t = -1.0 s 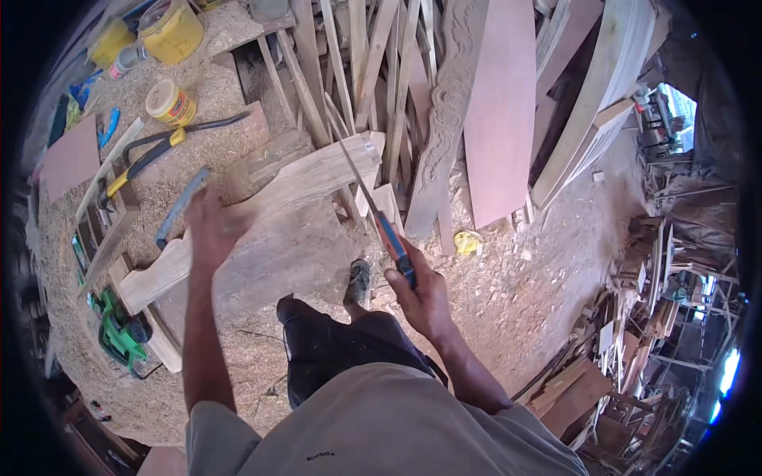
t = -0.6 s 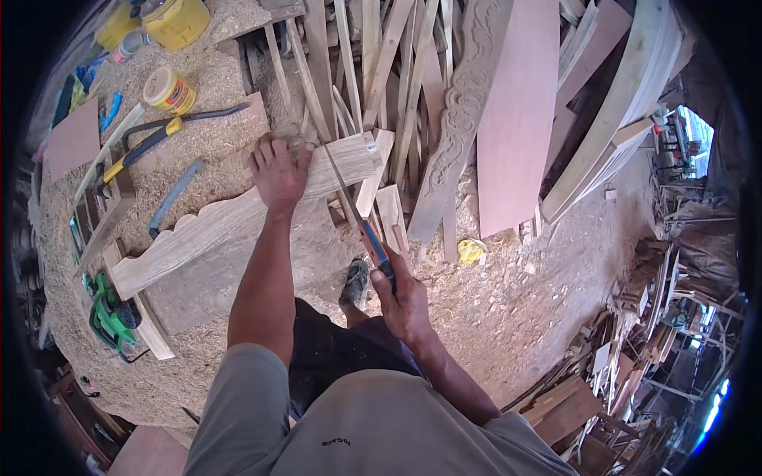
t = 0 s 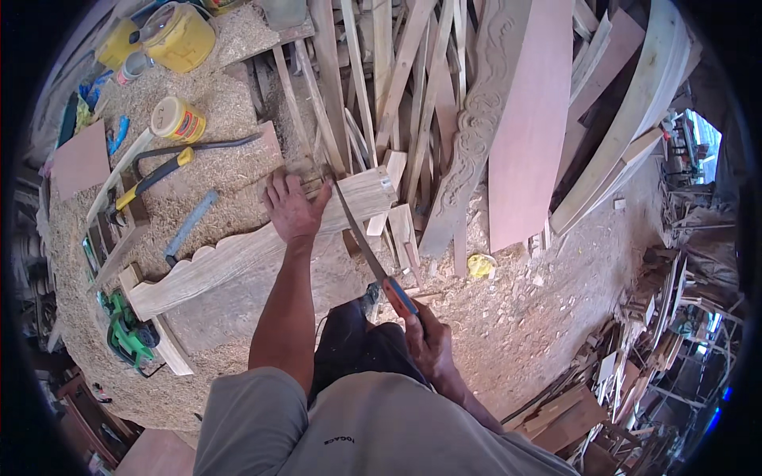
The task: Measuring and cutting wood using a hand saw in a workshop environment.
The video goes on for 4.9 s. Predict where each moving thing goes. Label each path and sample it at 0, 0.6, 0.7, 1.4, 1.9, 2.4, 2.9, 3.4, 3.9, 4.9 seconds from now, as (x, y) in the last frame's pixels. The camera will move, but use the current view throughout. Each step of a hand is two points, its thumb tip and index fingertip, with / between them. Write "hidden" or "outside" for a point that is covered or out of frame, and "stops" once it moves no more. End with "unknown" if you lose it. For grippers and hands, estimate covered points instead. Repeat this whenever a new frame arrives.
hand saw with blue and orange handle: (377, 269) (367, 242) (381, 267) (379, 269) (387, 279) (392, 284) (394, 283) (389, 277) (399, 289) (384, 267)
right hand: (411, 320)/(406, 306) (402, 292)/(395, 285) (414, 314)/(407, 306) (408, 306)/(406, 304) (413, 320)/(414, 319) (418, 327)/(417, 332) (419, 327)/(418, 328) (414, 317)/(415, 324) (434, 355)/(431, 347) (403, 302)/(406, 305)

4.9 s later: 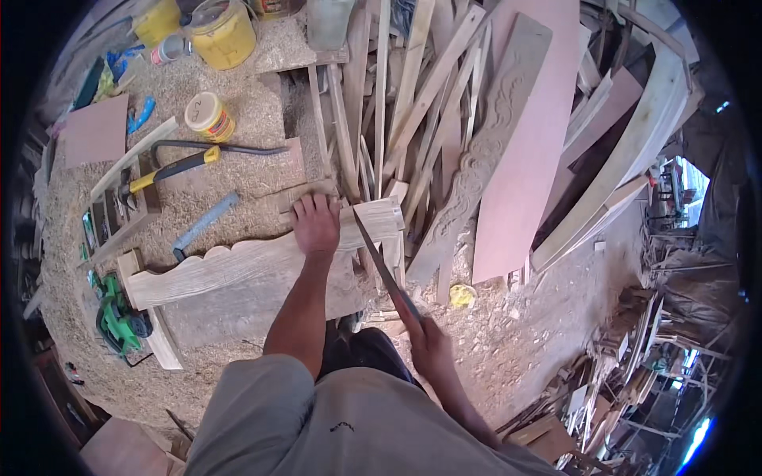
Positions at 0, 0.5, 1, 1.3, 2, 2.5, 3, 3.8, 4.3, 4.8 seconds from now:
hand saw with blue and orange handle: (392, 286) (389, 284) (387, 283) (359, 214) (386, 284) (386, 284) (383, 278) (368, 244) (369, 248) (370, 255)
right hand: (407, 317)/(407, 320) (404, 317)/(405, 313) (403, 314)/(401, 311) (368, 246)/(372, 256) (400, 320)/(401, 319) (400, 316)/(402, 323) (396, 313)/(397, 315) (380, 282)/(385, 289) (377, 279)/(382, 285) (382, 294)/(387, 304)

